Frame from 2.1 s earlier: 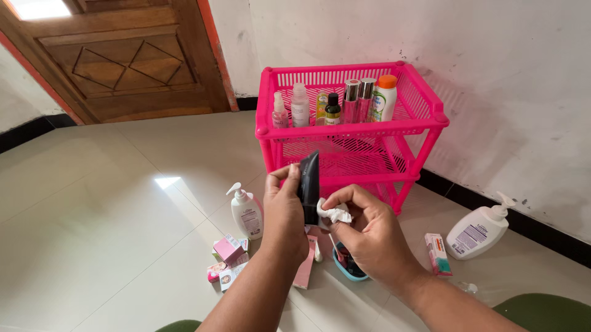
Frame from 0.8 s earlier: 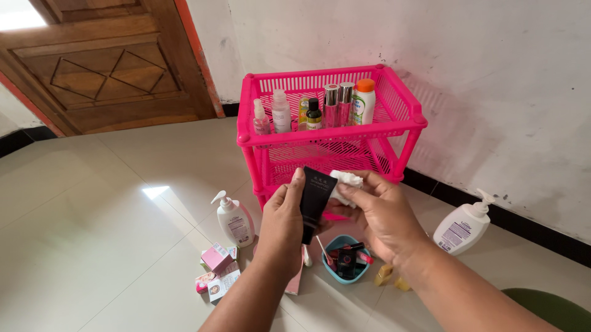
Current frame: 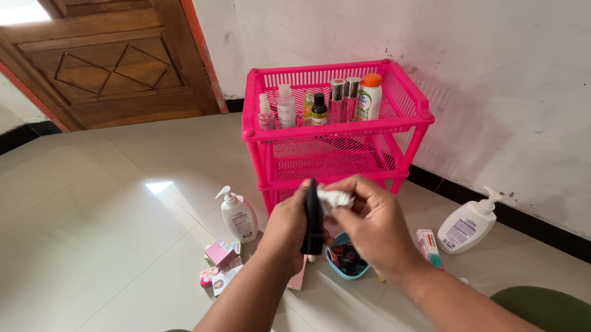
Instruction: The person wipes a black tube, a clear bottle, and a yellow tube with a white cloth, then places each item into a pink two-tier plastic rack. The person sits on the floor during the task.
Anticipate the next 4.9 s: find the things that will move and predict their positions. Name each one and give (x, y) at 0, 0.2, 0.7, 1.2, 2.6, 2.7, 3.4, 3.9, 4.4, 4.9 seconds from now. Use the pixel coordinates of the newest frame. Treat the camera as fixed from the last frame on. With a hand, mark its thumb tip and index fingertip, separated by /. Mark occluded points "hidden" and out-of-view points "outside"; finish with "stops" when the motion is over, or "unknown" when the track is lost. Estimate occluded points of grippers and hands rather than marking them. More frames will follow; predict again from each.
black cosmetic tube: (313, 218) (318, 220) (307, 208) (309, 199) (324, 209) (313, 201) (310, 189) (315, 189) (339, 202) (308, 192)
crumpled white cloth: (335, 199) (340, 196) (315, 220) (322, 208) (336, 187) (323, 207) (313, 211) (318, 211) (358, 163) (335, 184)
left hand: (304, 181)/(321, 207) (311, 182)/(329, 207) (297, 180)/(316, 195) (291, 174)/(310, 185) (304, 169)/(334, 207) (282, 168)/(316, 168) (273, 160)/(313, 153) (287, 167)/(320, 167) (324, 176)/(334, 184) (284, 163)/(313, 176)
right hand: (331, 204)/(325, 192) (334, 201)/(329, 189) (323, 232)/(311, 214) (324, 219)/(316, 199) (341, 196)/(329, 175) (328, 221)/(316, 198) (320, 221)/(310, 201) (326, 223)/(312, 200) (366, 167)/(353, 153) (334, 193)/(325, 174)

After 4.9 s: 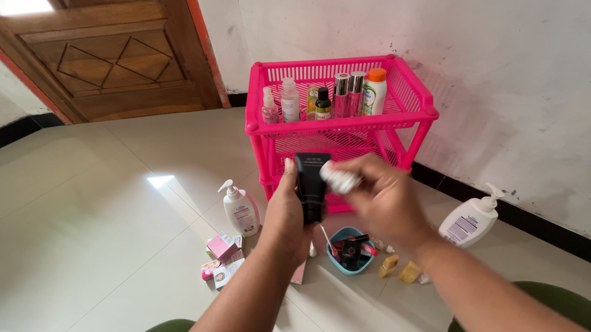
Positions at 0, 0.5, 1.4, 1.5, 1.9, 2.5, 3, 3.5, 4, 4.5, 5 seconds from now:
black cosmetic tube: (312, 186) (307, 184) (304, 169) (304, 169) (298, 179) (299, 177) (306, 174) (312, 175) (315, 180) stops
crumpled white cloth: (340, 179) (341, 185) (340, 226) (334, 228) (325, 240) (336, 213) (338, 209) (325, 204) (320, 209) (321, 202) (325, 203)
left hand: (288, 157)/(318, 170) (295, 167)/(308, 167) (298, 159)/(307, 162) (296, 158)/(308, 160) (278, 162)/(295, 165) (279, 159)/(298, 166) (290, 166)/(309, 168) (289, 160)/(319, 164) (286, 164)/(319, 160) (291, 163)/(324, 165) (300, 164)/(315, 168)
right hand: (339, 187)/(331, 169) (337, 190)/(328, 173) (334, 188)/(320, 212) (337, 191)/(315, 210) (325, 209)/(304, 222) (316, 206)/(313, 208) (316, 206)/(311, 205) (335, 213)/(323, 197) (326, 216)/(317, 201) (329, 215)/(319, 196) (329, 218)/(326, 195)

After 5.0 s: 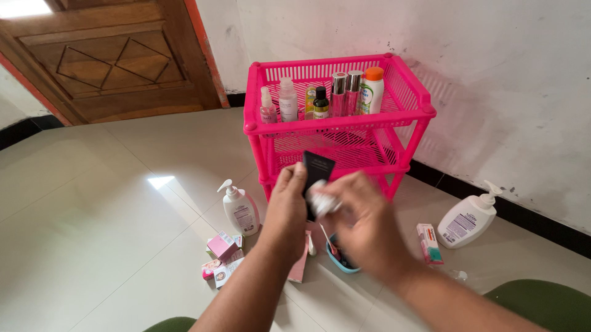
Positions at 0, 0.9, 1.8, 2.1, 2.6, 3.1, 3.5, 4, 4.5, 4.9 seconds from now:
black cosmetic tube: (316, 180) (333, 189) (301, 181) (301, 182) (331, 191) (327, 196) (298, 173) (326, 199) stops
crumpled white cloth: (322, 199) (356, 164) (315, 199) (322, 203) (352, 174) (346, 180) (337, 188) (350, 172) (350, 171) (346, 179)
left hand: (298, 161)/(313, 165) (321, 170)/(336, 189) (280, 162)/(298, 167) (279, 162)/(297, 170) (318, 175)/(330, 177) (307, 168)/(331, 176) (292, 153)/(300, 162) (313, 175)/(334, 188) (316, 165)/(333, 184) (311, 169)/(328, 191)
right hand: (327, 214)/(323, 191) (347, 167)/(344, 155) (321, 209)/(314, 190) (319, 212)/(314, 196) (346, 175)/(343, 165) (345, 191)/(337, 169) (338, 193)/(327, 178) (339, 177)/(340, 166) (341, 176)/(337, 164) (340, 183)/(338, 172)

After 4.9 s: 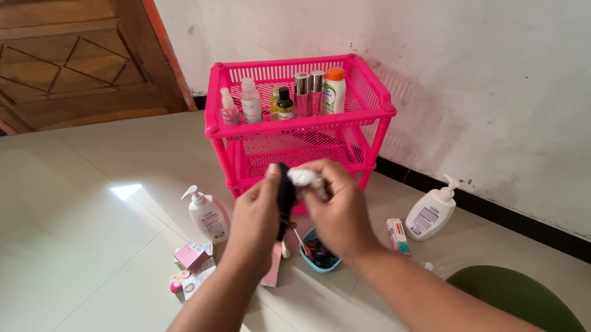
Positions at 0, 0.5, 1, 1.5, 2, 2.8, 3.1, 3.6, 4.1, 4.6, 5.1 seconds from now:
black cosmetic tube: (285, 200) (290, 200) (283, 200) (267, 189) (263, 192) (256, 192) (280, 199) (289, 200) (280, 183) (276, 177) (289, 192)
crumpled white cloth: (306, 180) (309, 176) (305, 180) (301, 196) (283, 201) (272, 227) (302, 184) (309, 179) (305, 176) (306, 181) (311, 181)
left hand: (271, 172)/(291, 192) (269, 171)/(288, 205) (262, 165)/(290, 201) (246, 160)/(266, 180) (245, 164)/(265, 176) (233, 170)/(259, 177) (257, 169)/(286, 190) (257, 159)/(293, 186) (287, 188)/(279, 197) (277, 182)/(278, 177) (262, 197)/(279, 137)
right hand: (300, 185)/(297, 174) (300, 181)/(298, 171) (301, 186)/(295, 171) (299, 200)/(291, 189) (284, 214)/(274, 192) (280, 238)/(264, 218) (301, 196)/(291, 176) (309, 192)/(300, 170) (306, 186)/(299, 168) (305, 186)/(299, 173) (321, 190)/(298, 180)

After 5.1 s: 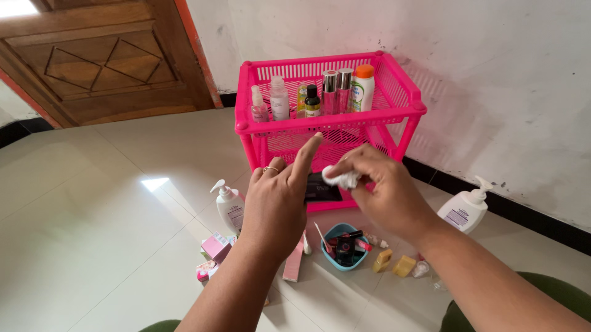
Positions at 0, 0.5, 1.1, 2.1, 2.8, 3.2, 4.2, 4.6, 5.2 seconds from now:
black cosmetic tube: (319, 188) (331, 199) (315, 167) (308, 174) (306, 173) (301, 174) (313, 172) (297, 168) (317, 182)
crumpled white cloth: (342, 178) (356, 189) (345, 191) (339, 170) (340, 174) (347, 165) (349, 163) (350, 168) (344, 167)
left hand: (292, 192)/(312, 133) (303, 197)/(332, 146) (307, 156)/(296, 140) (320, 190)/(317, 160) (317, 192)/(316, 162) (312, 188)/(308, 156) (305, 179)/(308, 136) (309, 184)/(286, 136) (320, 200)/(311, 146)
right hand: (352, 187)/(329, 177) (354, 163)/(341, 174) (340, 175)/(331, 171) (341, 175)/(330, 161) (337, 180)/(328, 167) (348, 176)/(337, 160) (350, 171)/(342, 155) (346, 175)/(339, 159) (339, 173)/(331, 162)

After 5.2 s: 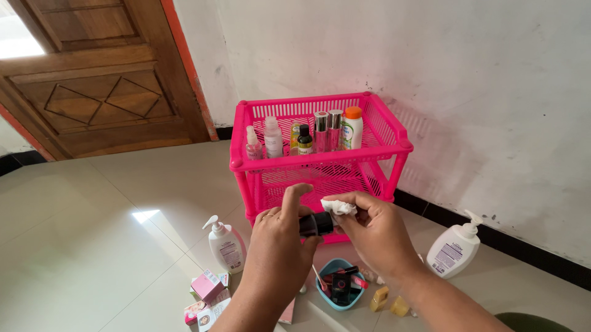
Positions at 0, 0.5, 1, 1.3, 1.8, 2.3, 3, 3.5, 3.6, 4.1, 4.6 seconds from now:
black cosmetic tube: (312, 224) (303, 221) (302, 226) (295, 220) (297, 221) (309, 240) (313, 232) (319, 238) (318, 237) (315, 219) (308, 219)
crumpled white cloth: (338, 207) (334, 221) (337, 222) (334, 228) (339, 223) (338, 214) (326, 220) (329, 226) (337, 219) (345, 221) (359, 220)
left hand: (315, 241)/(306, 189) (310, 237)/(295, 190) (312, 242)/(292, 188) (307, 231)/(282, 189) (312, 222)/(291, 207) (319, 221)/(311, 207) (316, 240)/(314, 198) (315, 248)/(315, 206) (318, 250)/(317, 204) (323, 235)/(320, 192) (291, 200)/(283, 204)
right hand: (333, 213)/(326, 203) (330, 222)/(322, 213) (331, 225)/(323, 214) (332, 230)/(320, 218) (336, 226)/(328, 213) (334, 216)/(327, 209) (340, 230)/(322, 211) (341, 232)/(322, 214) (339, 227)/(322, 222) (348, 214)/(338, 218) (334, 208)/(349, 222)

